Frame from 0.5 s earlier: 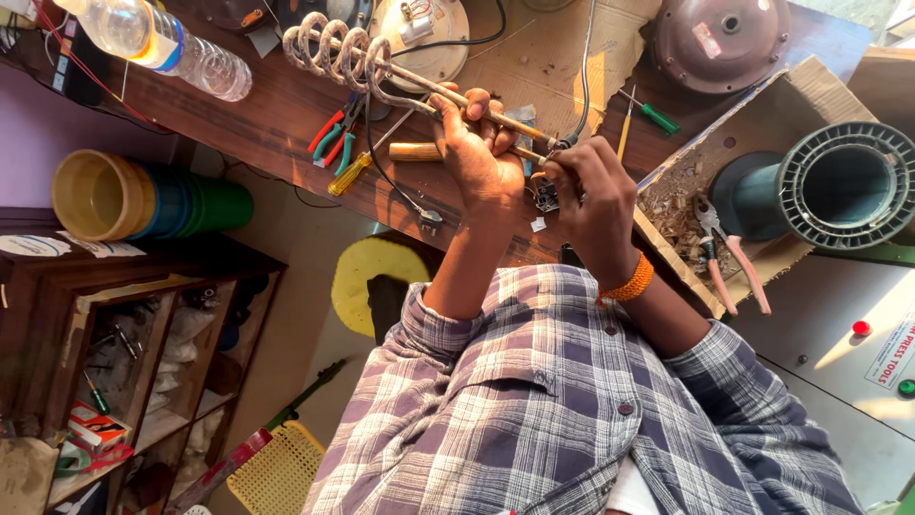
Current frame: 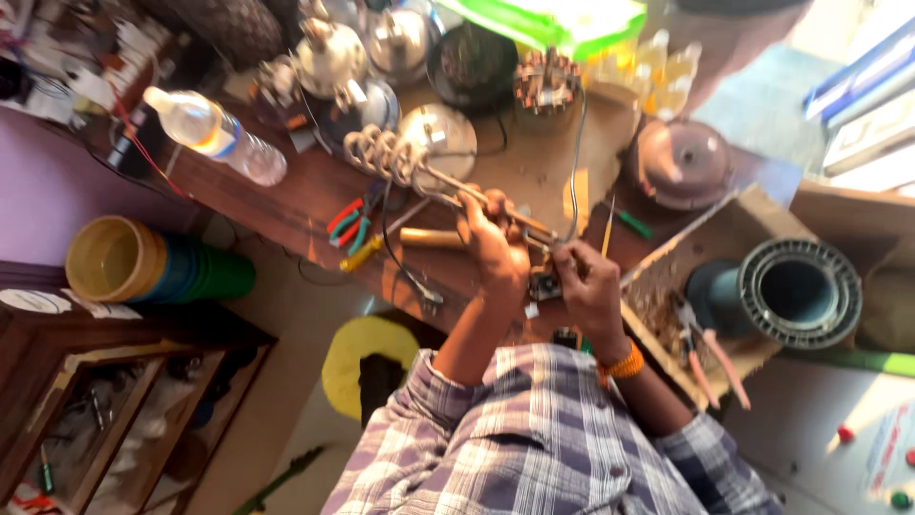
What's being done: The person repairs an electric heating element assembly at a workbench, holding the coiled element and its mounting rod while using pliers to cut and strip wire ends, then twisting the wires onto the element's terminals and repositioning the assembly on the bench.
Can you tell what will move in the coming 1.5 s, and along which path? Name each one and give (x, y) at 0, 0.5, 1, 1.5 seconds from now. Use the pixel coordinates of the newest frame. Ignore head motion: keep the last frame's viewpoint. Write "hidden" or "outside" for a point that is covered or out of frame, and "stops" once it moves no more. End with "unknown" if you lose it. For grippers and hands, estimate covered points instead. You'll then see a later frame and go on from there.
coiled metal heating element: (417, 169) (421, 165) (419, 161) (433, 156)

